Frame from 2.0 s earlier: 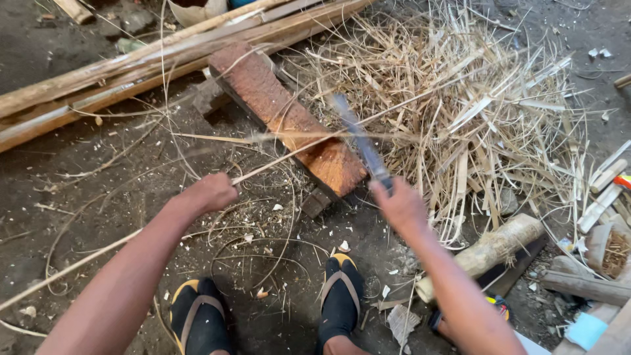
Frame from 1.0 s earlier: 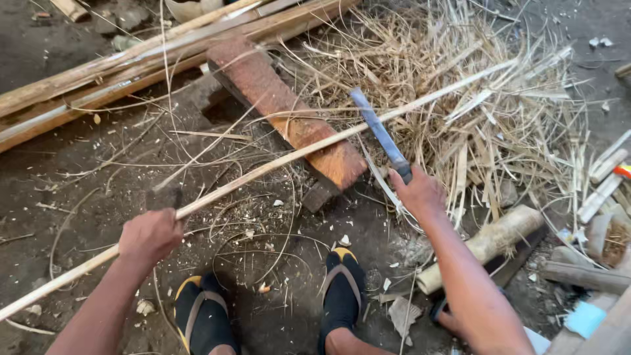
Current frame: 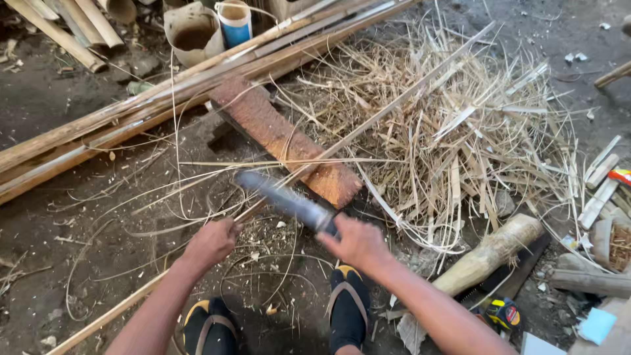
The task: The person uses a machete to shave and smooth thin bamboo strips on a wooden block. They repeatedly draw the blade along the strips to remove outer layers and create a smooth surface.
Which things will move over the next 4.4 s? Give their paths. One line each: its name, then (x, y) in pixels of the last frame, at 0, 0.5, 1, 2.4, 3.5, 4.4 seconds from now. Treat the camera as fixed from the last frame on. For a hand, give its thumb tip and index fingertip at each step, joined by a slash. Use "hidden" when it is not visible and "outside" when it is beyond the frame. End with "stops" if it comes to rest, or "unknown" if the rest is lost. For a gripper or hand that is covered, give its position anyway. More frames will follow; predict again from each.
machete with blue handle end: (294, 204) (355, 170) (414, 139) (307, 188) (267, 220) (318, 166)
long thin bamboo strip: (281, 185) (271, 199) (261, 197) (278, 194) (253, 193) (249, 187)
left hand: (238, 225)/(238, 229) (212, 237)/(200, 247) (173, 255)/(160, 269) (241, 226)/(230, 222) (181, 246)/(169, 252) (239, 205)/(245, 204)
right hand: (321, 235)/(343, 228) (360, 202)/(380, 203) (414, 166)/(428, 182) (323, 228)/(343, 225) (304, 240)/(326, 227) (343, 198)/(359, 193)

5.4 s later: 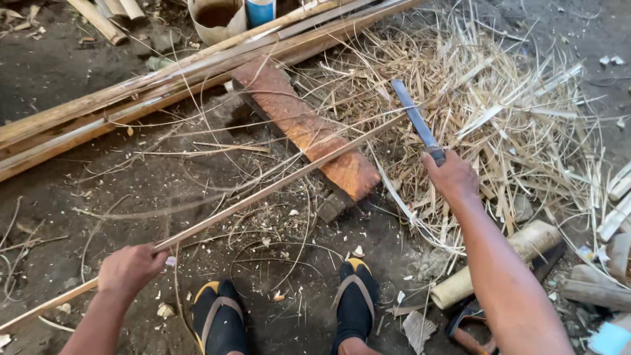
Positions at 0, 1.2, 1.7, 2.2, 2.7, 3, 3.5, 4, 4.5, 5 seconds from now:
machete with blue handle end: (420, 125) (408, 140) (291, 187) (340, 165) (297, 189) (363, 159) (344, 164) (378, 153) (305, 185) (383, 142)
long thin bamboo strip: (237, 207) (224, 208) (256, 186) (233, 184) (225, 197) (225, 197) (226, 203) (234, 190) (244, 190) (222, 193)
left hand: (161, 252)/(149, 259) (159, 248)/(150, 256) (244, 192)/(241, 194) (243, 182)/(241, 182) (252, 189)/(247, 198) (207, 208)/(206, 209) (186, 228)/(180, 228) (226, 204)/(216, 208) (248, 194)/(243, 201) (187, 222)/(179, 231)
right hand: (417, 155)/(438, 163) (414, 168)/(426, 187) (310, 222)/(332, 216) (345, 203)/(365, 205) (324, 220)/(343, 217) (362, 194)/(379, 200) (363, 201)/(381, 194) (386, 194)/(406, 199) (330, 213)/(351, 209) (380, 182)/(397, 194)

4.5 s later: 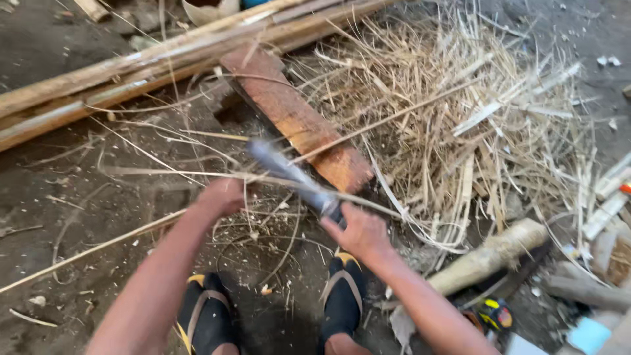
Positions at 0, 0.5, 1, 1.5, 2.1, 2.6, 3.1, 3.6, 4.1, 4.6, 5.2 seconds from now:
machete with blue handle end: (301, 183) (382, 140) (408, 138) (424, 134) (331, 209) (331, 209) (331, 209) (331, 209) (331, 209) (331, 209) (397, 172)
long thin bamboo strip: (237, 187) (214, 190) (204, 209) (208, 202) (216, 202) (154, 249) outside outside (124, 274) stops
bunch of thin bamboo shavings: hidden hidden hidden hidden hidden hidden hidden (184, 100) (184, 100) (243, 117) (309, 197)
left hand: (240, 190)/(235, 198) (176, 219)/(168, 228) (148, 237)/(141, 241) (138, 234)/(127, 240) (308, 142)/(296, 130) (223, 211)/(211, 218) (130, 262)/(117, 259) (84, 279)/(67, 270) (208, 142)/(152, 92) (253, 100)/(207, 102) (378, 201)/(348, 175)
right hand: (326, 213)/(347, 208) (377, 182)/(394, 193) (417, 169)/(426, 185) (423, 167)/(431, 186) (346, 171)/(354, 146) (321, 161)/(327, 141) (150, 252)/(142, 245) (121, 244)/(121, 225) (275, 169)/(280, 166) (370, 180)/(378, 176) (378, 194)/(372, 194)

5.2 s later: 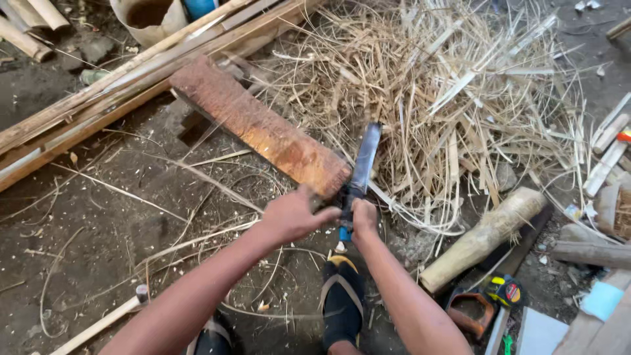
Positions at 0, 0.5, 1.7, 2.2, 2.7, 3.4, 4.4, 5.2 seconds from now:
machete with blue handle end: (362, 173) (386, 165) (352, 174) (303, 187) (163, 156) (144, 93) (325, 156) (253, 179)
long pale bamboo strip with nodes: hidden hidden hidden hidden hidden (151, 98) (265, 155) (281, 114)
bunch of thin bamboo shavings: (266, 217) (320, 182) (262, 174) hidden hidden hidden hidden hidden
left hand: (339, 210)/(308, 184) (339, 183)/(316, 193) (322, 173)/(300, 188) (258, 174)/(268, 157) (118, 155)/(102, 144) (61, 134)/(62, 137) (257, 154)/(232, 118) (179, 242)/(137, 209)
right hand: (352, 195)/(347, 195) (373, 212)/(375, 204) (351, 219)/(360, 214) (307, 233)/(313, 231) (207, 200)/(218, 193) (197, 159)/(209, 151) (321, 205)/(327, 197) (294, 207)/(297, 200)

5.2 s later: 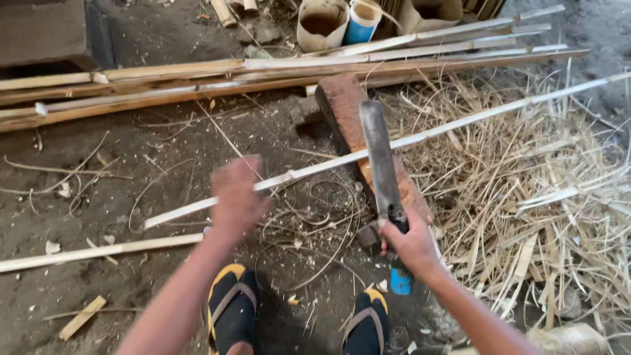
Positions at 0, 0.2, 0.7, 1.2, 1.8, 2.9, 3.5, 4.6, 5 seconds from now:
machete with blue handle end: (384, 177) (337, 176) (287, 169) (295, 144) (273, 156) (305, 141) (298, 146) (203, 214) (309, 143)
long pale bamboo strip with nodes: (404, 141) (383, 137) (360, 116) (368, 115) (360, 123) (362, 118) (364, 118) (376, 126) (382, 127)
left hand: (270, 201)/(257, 160) (221, 188)/(211, 193) (305, 143)/(302, 127) (357, 125)/(360, 107) (356, 126)/(361, 111) (350, 122)/(353, 119) (364, 126)/(369, 119) (374, 127)/(378, 126) (374, 131)/(382, 125)
right hand: (381, 220)/(384, 216) (348, 215)/(351, 214) (287, 194)/(289, 197) (299, 191)/(301, 190) (281, 206)/(291, 182) (306, 184)/(308, 176) (306, 185)/(310, 181) (233, 249)/(240, 243) (302, 189)/(299, 192)

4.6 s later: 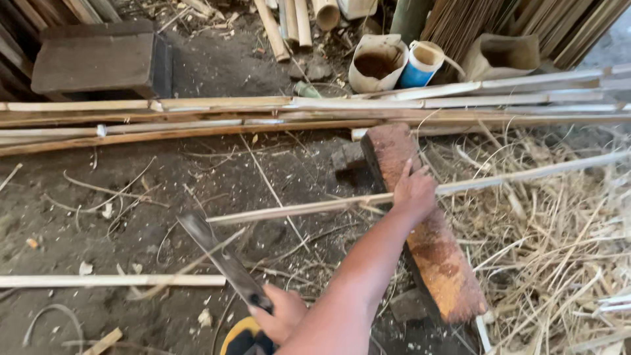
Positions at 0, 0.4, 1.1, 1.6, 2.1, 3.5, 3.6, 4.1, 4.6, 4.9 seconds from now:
machete with blue handle end: (232, 268) (352, 207) (261, 232) (220, 250) (347, 217) (294, 215) (293, 216) (205, 251) (364, 196) (353, 202)
long pale bamboo strip with nodes: (429, 191) (436, 194) (437, 185) (427, 189) (433, 191) (427, 186) (426, 185) (426, 182) (436, 182) (437, 181)
left hand: (427, 193)/(432, 192) (426, 197)/(436, 192) (426, 200)/(427, 200) (424, 189)/(429, 192) (420, 196)/(426, 198) (429, 195)/(435, 191) (428, 188)/(434, 189) (427, 180)/(430, 186) (431, 188)/(431, 192) (433, 184)/(431, 191)
right hand: (256, 314)/(265, 305) (339, 259)/(335, 259) (263, 263)/(268, 268) (233, 290)/(237, 279) (357, 260)/(351, 260) (283, 252)/(283, 256) (270, 255)/(272, 258) (228, 289)/(237, 290) (354, 257)/(358, 247) (345, 256)/(347, 251)

